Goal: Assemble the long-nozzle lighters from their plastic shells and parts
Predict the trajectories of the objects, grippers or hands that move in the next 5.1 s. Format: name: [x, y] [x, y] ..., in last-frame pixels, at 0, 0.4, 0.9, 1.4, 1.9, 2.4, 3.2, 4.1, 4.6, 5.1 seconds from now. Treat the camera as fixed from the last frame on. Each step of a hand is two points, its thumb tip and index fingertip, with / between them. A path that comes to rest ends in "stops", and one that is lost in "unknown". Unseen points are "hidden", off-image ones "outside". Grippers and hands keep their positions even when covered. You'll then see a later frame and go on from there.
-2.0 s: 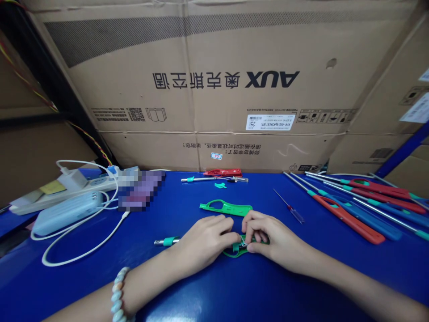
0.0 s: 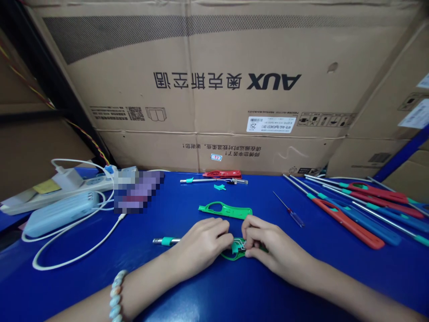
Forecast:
green plastic shell cover: [228, 211] [228, 211] [228, 211] [228, 211] [228, 211] [228, 211] [232, 211] [237, 215] [241, 221] [243, 244]
left hand: [235, 238]/[225, 248] [229, 242]/[223, 251] [226, 232]/[229, 234] [223, 238]/[223, 247] [225, 243]/[223, 251] [225, 243]/[224, 250] [208, 212]/[213, 203] [210, 220]/[219, 222] [218, 226]/[226, 229] [218, 242]/[230, 240]
right hand: [250, 250]/[251, 254] [271, 259]/[250, 264] [272, 259]/[253, 266] [260, 258]/[246, 256] [247, 253]/[239, 247] [246, 241]/[247, 249] [255, 221]/[250, 217] [268, 217]/[244, 209] [258, 218]/[242, 209] [262, 250]/[256, 247]

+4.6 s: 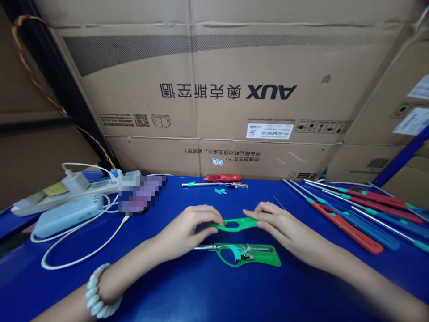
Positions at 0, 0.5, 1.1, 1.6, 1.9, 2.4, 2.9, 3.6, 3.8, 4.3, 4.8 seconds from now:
green lighter body with metal nozzle and trigger: [244, 254] [241, 259] [241, 258] [242, 258] [242, 255] [237, 238] [238, 235] [240, 243] [240, 235] [251, 214] [249, 215]
green plastic shell cover: [241, 224] [244, 246] [243, 252] [244, 252] [243, 249] [238, 232] [238, 230] [240, 239] [240, 232] [253, 212] [250, 213]
teal nozzle collar: hidden hidden hidden hidden hidden [171, 230] [168, 224] [176, 233] [185, 221] [201, 199] [202, 206]
left hand: [219, 228]/[226, 231] [219, 244]/[230, 242] [216, 252]/[220, 248] [216, 251]/[219, 249] [218, 248]/[221, 245] [221, 237]/[224, 235] [221, 230]/[219, 234] [236, 244]/[232, 239] [225, 233]/[225, 213] [200, 202]/[200, 191] [201, 205]/[196, 208]
right hand: [258, 221]/[242, 213] [262, 253]/[256, 250] [260, 259]/[254, 255] [257, 260]/[253, 252] [257, 262]/[255, 250] [249, 238]/[246, 240] [250, 238]/[252, 240] [247, 248]/[250, 249] [251, 238]/[254, 240] [261, 222]/[267, 224] [261, 219]/[265, 224]

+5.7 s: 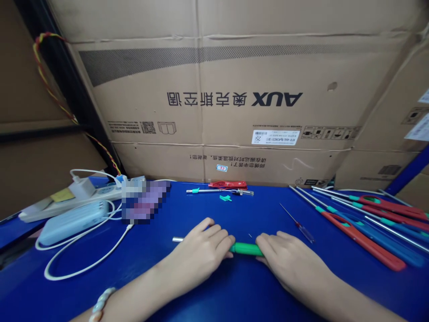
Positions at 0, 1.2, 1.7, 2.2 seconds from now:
green plastic shell cover: [247, 247] [244, 253] [246, 256] [247, 248]
left hand: [236, 250]/[234, 245] [229, 258]/[221, 260] [233, 254]/[224, 257] [238, 245]/[227, 245]
right hand: [262, 245]/[260, 255] [260, 256]/[251, 243] [259, 261]/[250, 250] [252, 254]/[254, 248]

